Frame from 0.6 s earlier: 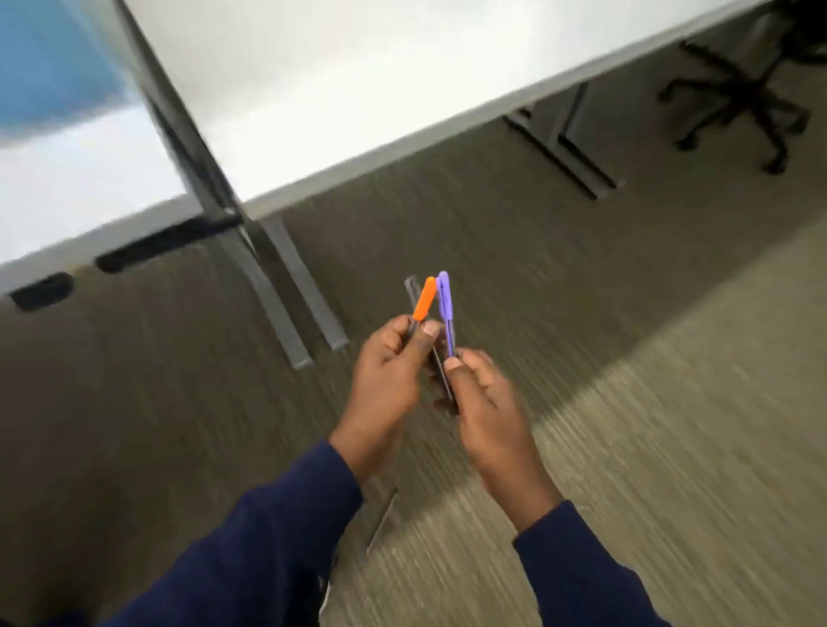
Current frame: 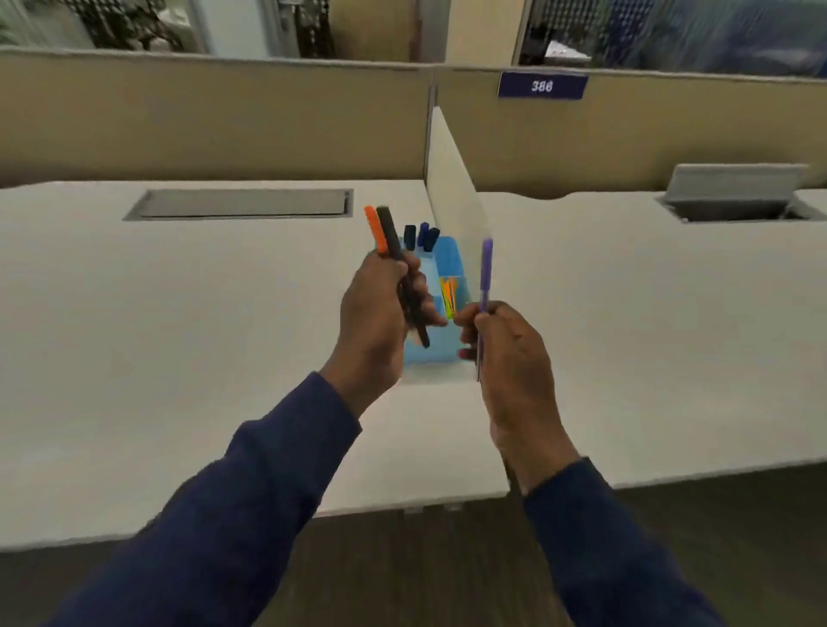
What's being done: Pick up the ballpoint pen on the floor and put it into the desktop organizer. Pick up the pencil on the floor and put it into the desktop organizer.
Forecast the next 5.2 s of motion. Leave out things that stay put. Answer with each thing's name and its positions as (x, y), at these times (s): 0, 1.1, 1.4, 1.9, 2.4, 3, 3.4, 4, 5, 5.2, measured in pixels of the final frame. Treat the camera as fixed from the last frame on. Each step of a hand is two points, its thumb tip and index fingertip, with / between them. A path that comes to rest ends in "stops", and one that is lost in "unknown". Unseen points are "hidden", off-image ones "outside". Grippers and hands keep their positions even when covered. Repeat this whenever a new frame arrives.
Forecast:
orange-capped pen: (385, 259) (374, 226) hidden hidden hidden hidden hidden hidden hidden hidden
black pen: (404, 277) hidden hidden hidden hidden hidden hidden hidden hidden (380, 233)
purple pen: (483, 308) (395, 227) hidden hidden hidden hidden hidden hidden hidden hidden
left hand: (399, 264)/(423, 265) (381, 222)/(384, 213) (415, 201)/(415, 174) (774, 613)/(783, 586) outside outside outside outside outside outside
right hand: (485, 309)/(459, 316) (392, 223)/(401, 213) (423, 223)/(431, 203) outside/(811, 606) outside outside outside outside outside outside

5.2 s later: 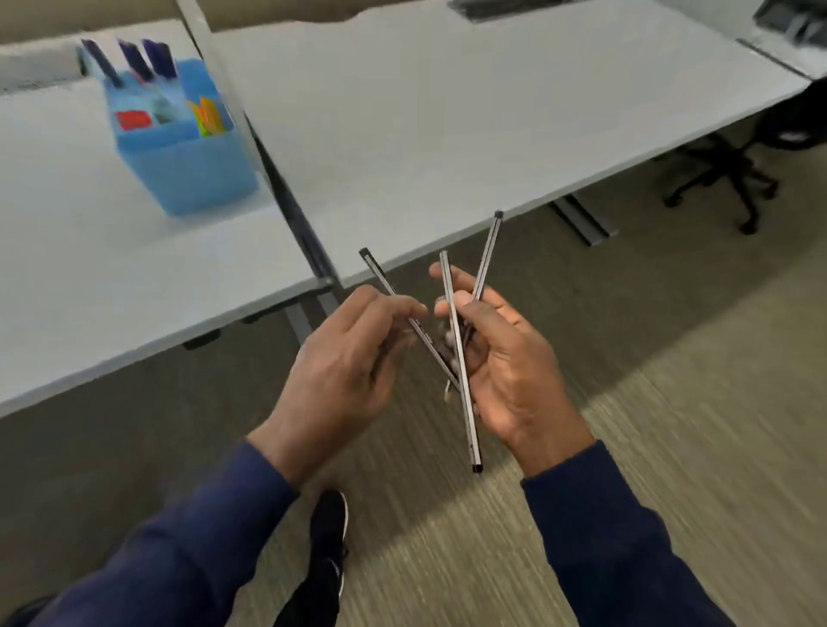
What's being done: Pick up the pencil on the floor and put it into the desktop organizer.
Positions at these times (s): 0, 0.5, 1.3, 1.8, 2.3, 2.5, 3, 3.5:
striped sharpened pencil: (411, 321) (99, 51) outside outside (28, 3) outside (65, 29) (94, 53)
striped sharpened pencil: (474, 304) (290, 35) outside outside outside outside (152, 53) (164, 94)
striped unsharpened pencil: (460, 362) (298, 135) (243, 50) outside (107, 34) (67, 8) (133, 51) (163, 88)
left hand: (407, 334)/(417, 310) (52, 56)/(60, 70) outside outside outside/(90, 14) outside (122, 76)/(116, 45) (144, 81)/(145, 59)
right hand: (451, 300)/(435, 272) (256, 19)/(234, 5) outside outside outside outside (152, 70)/outside (163, 84)/(147, 60)

